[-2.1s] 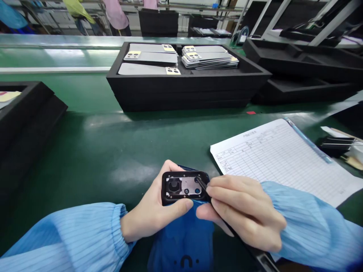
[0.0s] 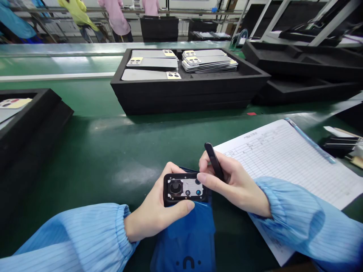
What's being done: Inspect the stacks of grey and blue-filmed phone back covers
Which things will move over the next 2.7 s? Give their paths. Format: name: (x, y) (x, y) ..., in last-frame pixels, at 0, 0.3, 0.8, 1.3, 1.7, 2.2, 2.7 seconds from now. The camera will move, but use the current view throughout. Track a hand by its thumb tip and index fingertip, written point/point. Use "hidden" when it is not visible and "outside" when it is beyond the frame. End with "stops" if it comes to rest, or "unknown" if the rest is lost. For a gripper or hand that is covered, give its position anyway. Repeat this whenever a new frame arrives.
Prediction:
blue-filmed phone back cover with camera module: (187, 221) (186, 221) (185, 220) (185, 218) (183, 217) (182, 215) (182, 214)
black tweezers: (216, 165) (217, 163) (228, 156) (242, 179) (241, 182) (237, 186) (235, 186)
right hand: (199, 174)/(207, 176) (200, 170)/(205, 172) (217, 152)/(211, 168) (209, 182)/(212, 191) (205, 184)/(213, 187) (202, 187)/(204, 189) (198, 180)/(202, 192)

